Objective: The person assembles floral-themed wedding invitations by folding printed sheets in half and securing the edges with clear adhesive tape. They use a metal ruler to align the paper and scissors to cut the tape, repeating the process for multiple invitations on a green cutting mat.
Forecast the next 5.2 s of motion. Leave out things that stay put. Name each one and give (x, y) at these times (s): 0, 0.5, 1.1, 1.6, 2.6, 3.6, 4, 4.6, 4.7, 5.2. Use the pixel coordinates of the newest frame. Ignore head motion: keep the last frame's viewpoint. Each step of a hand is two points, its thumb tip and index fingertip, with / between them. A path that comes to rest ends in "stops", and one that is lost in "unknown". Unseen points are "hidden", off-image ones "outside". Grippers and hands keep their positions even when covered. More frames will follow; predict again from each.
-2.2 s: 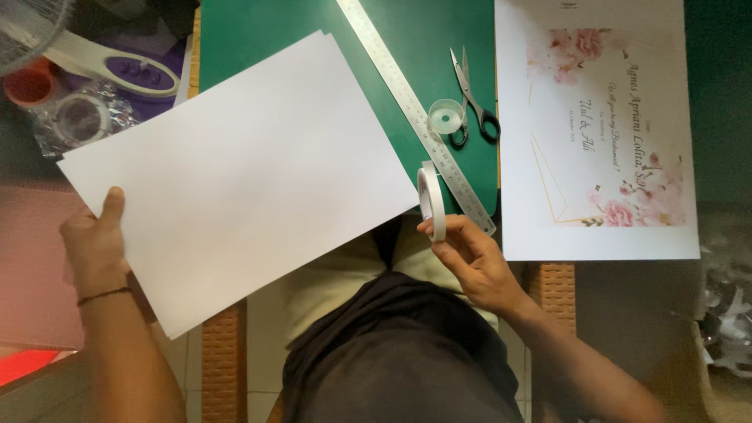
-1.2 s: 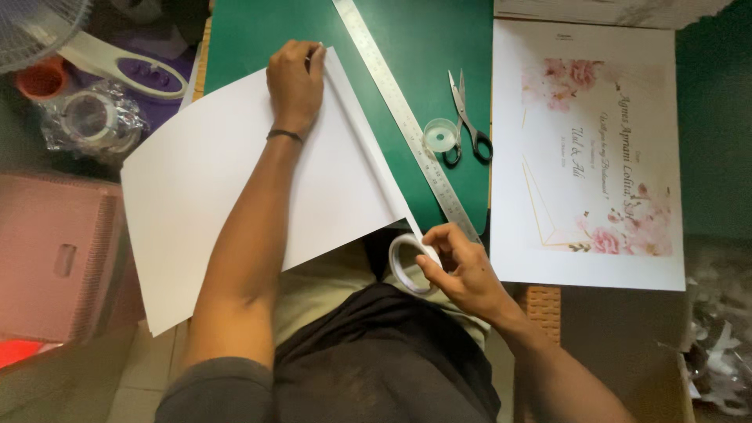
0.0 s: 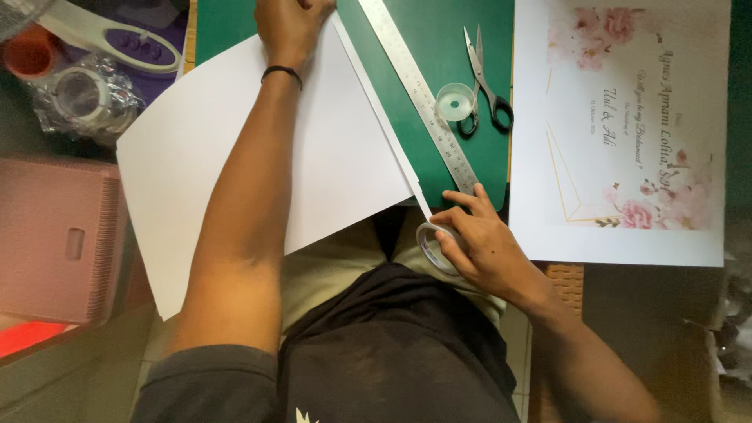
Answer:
floral printed invitation sheet: (264, 159) (265, 160) (260, 167) (243, 169) (242, 174) (233, 169) (230, 175) (232, 180) (237, 179) (241, 168)
white tape roll: (439, 248) (435, 238) (453, 232) (432, 205) (428, 187) (419, 207) (427, 198) (431, 190) (420, 194) (419, 213)
black-handled scissors: (483, 87) (483, 87) (483, 87) (483, 87) (488, 106) (474, 102) (475, 94) stops
small clear plastic cap: (455, 101) (455, 101) (455, 101) (455, 90) (490, 13) stops
left hand: (333, 3)/(314, 17) outside/(315, 5) (428, 226)/(431, 200) (412, 189)/(410, 179) (406, 173)/(409, 190) (410, 183)/(408, 175) (418, 198)/(411, 170) (397, 201)/(398, 173) (392, 174)/(397, 154) (317, 21)/(320, 24)
right hand: (438, 237)/(435, 225) (433, 234)/(429, 216) (443, 230)/(448, 207) (463, 109)/(467, 104) (500, 131)/(494, 100) (495, 138)/(508, 106) (426, 228)/(438, 231) (424, 229)/(413, 212) (423, 231)/(411, 221) (420, 233)/(435, 180)

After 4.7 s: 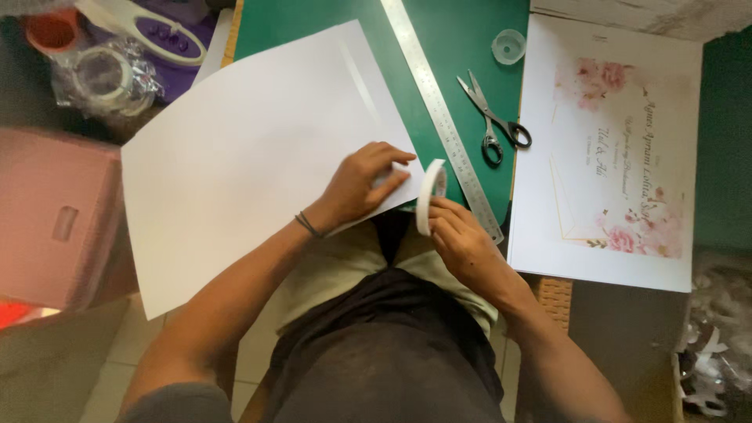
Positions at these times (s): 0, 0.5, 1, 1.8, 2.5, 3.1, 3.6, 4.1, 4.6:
floral printed invitation sheet: (264, 167) (270, 157) (283, 145) (279, 142) (294, 144) (284, 159) (273, 156) (260, 156) (262, 154)
white tape roll: (432, 196) (438, 206) (449, 215) (454, 212) (460, 224) (438, 209) (433, 187) (427, 176) (422, 202)
black-handled scissors: (491, 119) (491, 119) (491, 119) (491, 119) (491, 119) (491, 119) (503, 116) (463, 183) (474, 109)
left hand: (407, 176)/(412, 159) (347, 34)/(349, 38) (346, 17)/(342, 19) (346, 4)/(326, 10) (372, 71)/(376, 38) (422, 187)/(431, 179) (420, 171)/(416, 180) (415, 161)/(408, 173) (415, 180)/(412, 175)
right hand: (432, 231)/(423, 221) (431, 232)/(447, 184) (439, 211)/(435, 204) (441, 209)/(436, 204) (439, 217)/(436, 205) (460, 194)/(447, 178) (514, 141)/(512, 113) (495, 188)/(476, 169) (483, 139)/(496, 119)

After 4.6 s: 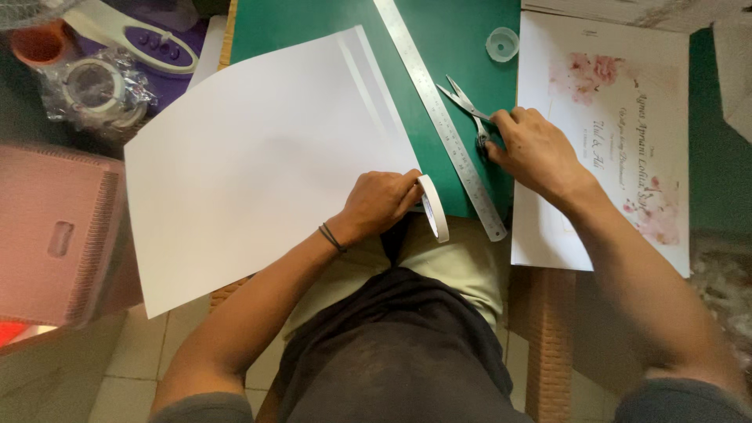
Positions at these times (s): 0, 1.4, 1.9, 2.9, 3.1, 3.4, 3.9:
floral printed invitation sheet: (270, 167) (300, 119) (320, 118) (339, 173) (385, 119) (431, 145) (412, 163)
white paper sheet: hidden (380, 166) (207, 236) hidden hidden hidden hidden
white tape roll: (432, 208) (519, 44) (519, 44) (519, 44) hidden hidden hidden
black-handled scissors: (476, 116) (501, 123) (501, 123) (501, 123) hidden hidden hidden
left hand: (421, 188)/(417, 183) (194, 152)/(220, 136) (172, 189)/(181, 186) (138, 326)/(190, 297) (235, 199)/(180, 126) (293, 221)/(297, 170) (299, 257)/(301, 192)
right hand: (485, 145)/(497, 126) (449, 137)/(449, 107) (399, 289)/(393, 282) (429, 157)/(422, 144) (502, 127)/(503, 106) (582, 115)/(596, 65) (545, 120)/(540, 81)

